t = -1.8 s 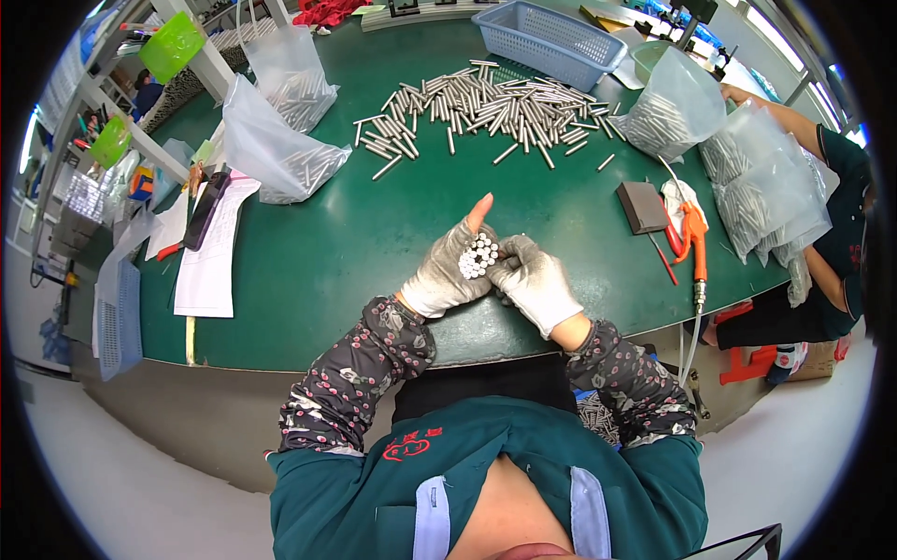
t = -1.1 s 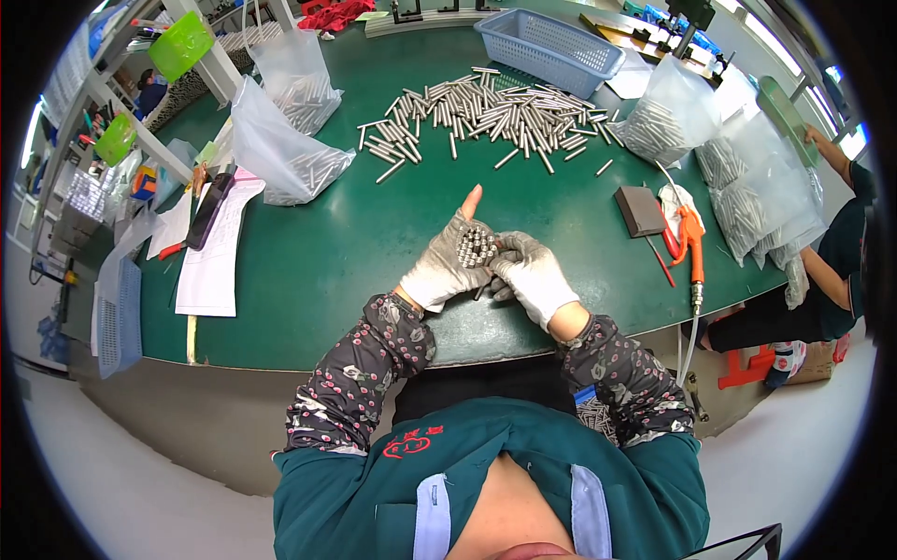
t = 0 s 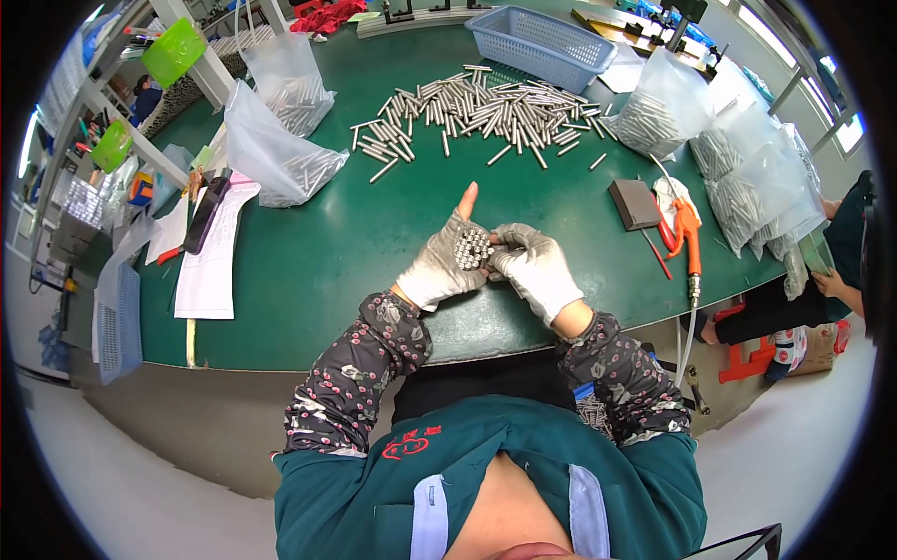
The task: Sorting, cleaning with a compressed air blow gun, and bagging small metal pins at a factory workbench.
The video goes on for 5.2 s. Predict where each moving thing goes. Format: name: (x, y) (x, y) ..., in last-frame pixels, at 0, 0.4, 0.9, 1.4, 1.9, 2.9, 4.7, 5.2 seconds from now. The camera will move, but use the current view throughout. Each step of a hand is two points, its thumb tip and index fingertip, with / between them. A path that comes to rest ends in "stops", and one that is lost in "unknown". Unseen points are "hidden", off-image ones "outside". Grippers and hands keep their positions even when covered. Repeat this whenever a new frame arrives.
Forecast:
metal pin: hidden hidden hidden (521, 218) (573, 274) stops
metal pin: hidden hidden hidden hidden (501, 299) (499, 294) (536, 240) (584, 285)
left hand: (490, 278)/(468, 189) (489, 278)/(475, 190) (502, 283)/(475, 189) (489, 278)/(473, 190) (488, 277)/(475, 190) (488, 280)/(472, 192) (488, 278)/(486, 197) (487, 280)/(481, 197)
right hand: (495, 254)/(489, 242) (499, 247)/(498, 235) (487, 241)/(487, 235) (543, 202)/(548, 198) (554, 255)/(566, 223) (524, 291)/(522, 280) (567, 228)/(564, 225) (579, 254)/(579, 247)

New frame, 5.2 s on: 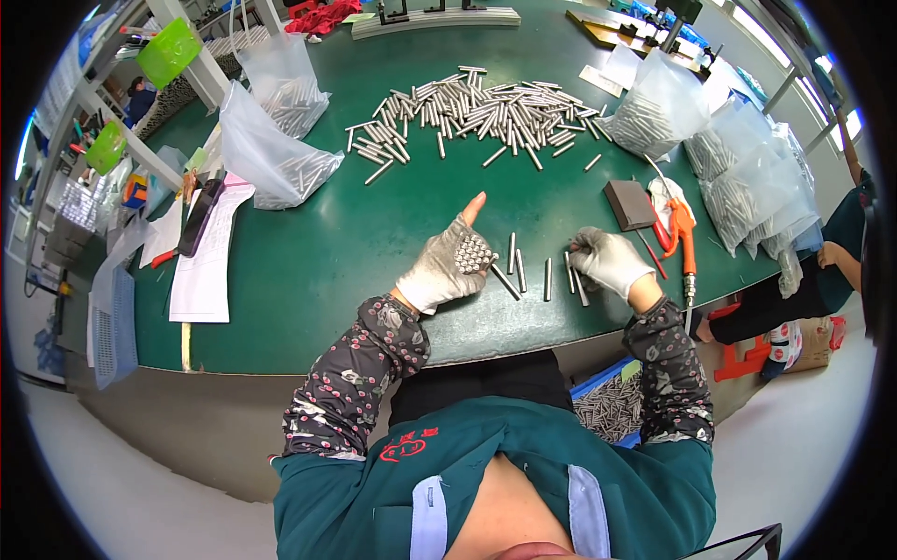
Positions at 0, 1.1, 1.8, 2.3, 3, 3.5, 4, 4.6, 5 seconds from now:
bundle of metal pins: (474, 253) (475, 250) (478, 251) (473, 252) (459, 256) (462, 259) (477, 274) (467, 269) (446, 240)
metal pin: (580, 286) hidden (544, 289) stops
metal pin: hidden hidden (513, 223) (549, 291) stops
left hand: (483, 281)/(476, 198) (486, 274)/(466, 183) (488, 272)/(465, 187) (487, 281)/(461, 190) (484, 291)/(463, 206) (482, 278)/(479, 203) (491, 285)/(478, 197) (483, 290)/(479, 213) (469, 268)/(457, 234)
right hand: (574, 254)/(574, 248) (483, 237)/(478, 226) (530, 213)/(531, 205) (515, 264)/(517, 230) (456, 275)/(461, 233) (481, 230)/(444, 224) (485, 236)/(459, 231) (477, 235)/(448, 233) (488, 267)/(471, 254)

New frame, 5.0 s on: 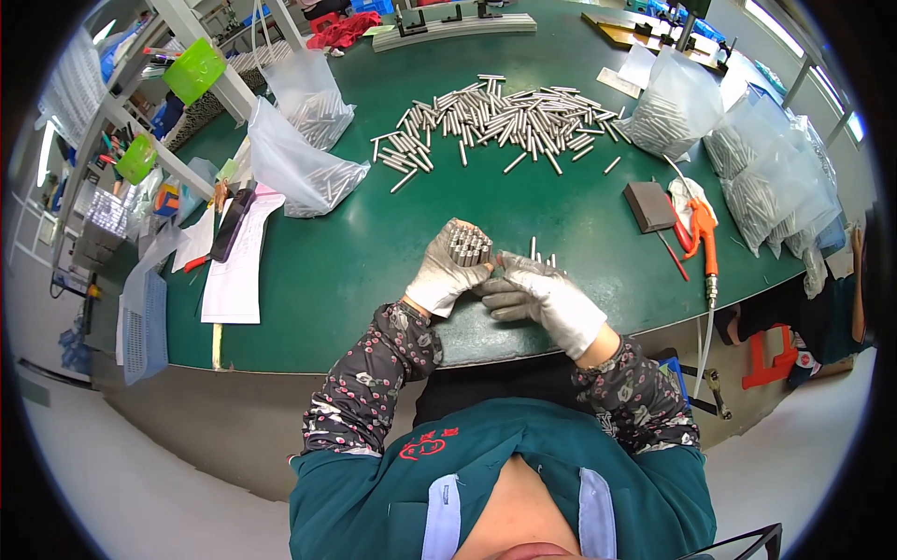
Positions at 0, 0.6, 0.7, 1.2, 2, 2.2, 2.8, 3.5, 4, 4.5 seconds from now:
metal pin: hidden hidden hidden hidden (530, 223) (575, 236) hidden hidden hidden (572, 279)
right hand: (509, 270)/(494, 258) (498, 269)/(496, 252) (492, 268)/(495, 246) (467, 258)/(477, 245) (540, 212)/(555, 210) (576, 230)/(588, 220) (604, 261)/(594, 259) (501, 268)/(502, 243) (492, 243)/(499, 235) (589, 254)/(595, 245)

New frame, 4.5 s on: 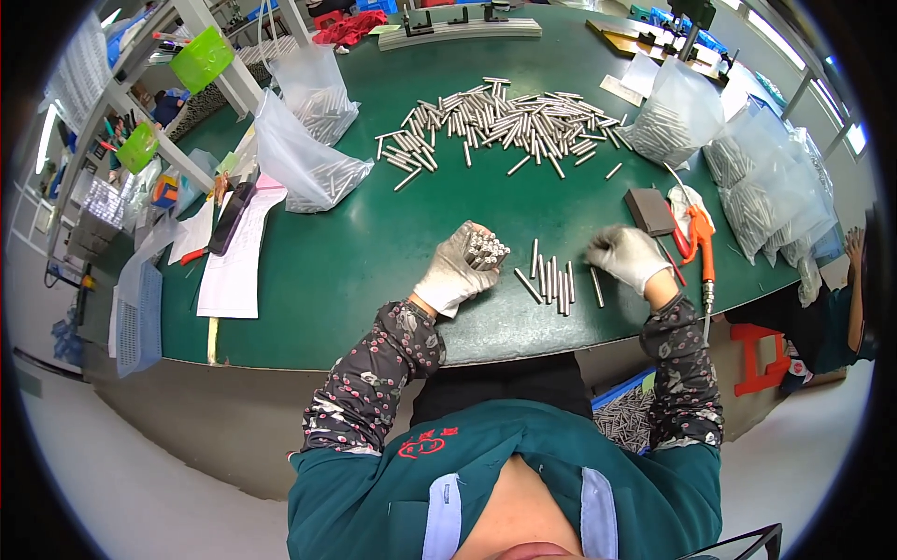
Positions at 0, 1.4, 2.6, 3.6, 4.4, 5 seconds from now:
left hand: (498, 276)/(491, 242) (497, 278)/(490, 242) (497, 271)/(488, 236) (494, 285)/(478, 240) (500, 285)/(478, 221) (499, 279)/(474, 217)
right hand: (586, 256)/(592, 248) (512, 258)/(514, 247) (626, 263)/(630, 257) (478, 270)/(486, 240) (479, 266)/(488, 240) unknown

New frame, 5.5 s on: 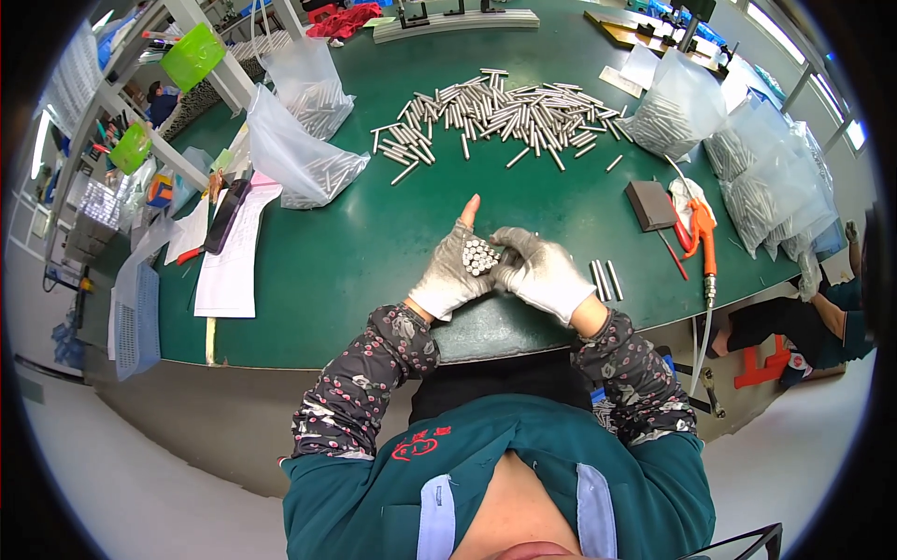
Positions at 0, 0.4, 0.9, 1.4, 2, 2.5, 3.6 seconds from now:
metal pin: hidden hidden (485, 238) (600, 264) (601, 286) (601, 286) hidden
right hand: (495, 274)/(496, 246) (489, 242)/(486, 233) (497, 231)/(497, 222) (596, 240)/(600, 238) (598, 246)/(597, 237) (556, 233)/(556, 224) (477, 238)/(480, 232)

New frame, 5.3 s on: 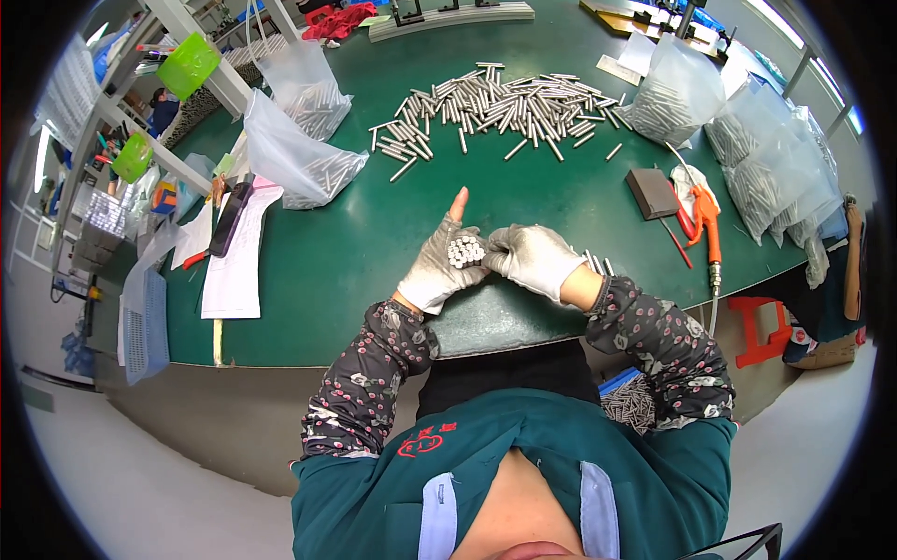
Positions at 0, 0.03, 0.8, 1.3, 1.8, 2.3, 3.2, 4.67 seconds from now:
bundle of metal pins: (465, 251) (465, 250) (461, 252) (472, 247) (474, 246) (475, 246) (475, 247) (487, 252)
orange air blow gun: (706, 216) (706, 216) (706, 216) (708, 222) (717, 227) (711, 232) (701, 194) (701, 194)
thin red-handled file: (677, 244) (677, 244) hidden hidden (650, 225) hidden hidden hidden
left hand: (490, 280)/(459, 192) (490, 280)/(459, 192) (485, 273)/(477, 235) (491, 275)/(486, 222) (492, 273)/(488, 222) unknown
right hand: (485, 261)/(490, 252) (485, 261)/(490, 252) (673, 242)/(671, 242) (668, 235)/(668, 233) (681, 235)/(678, 230) (695, 257)/(717, 251) (677, 205)/(676, 196) (514, 215)/(538, 203)

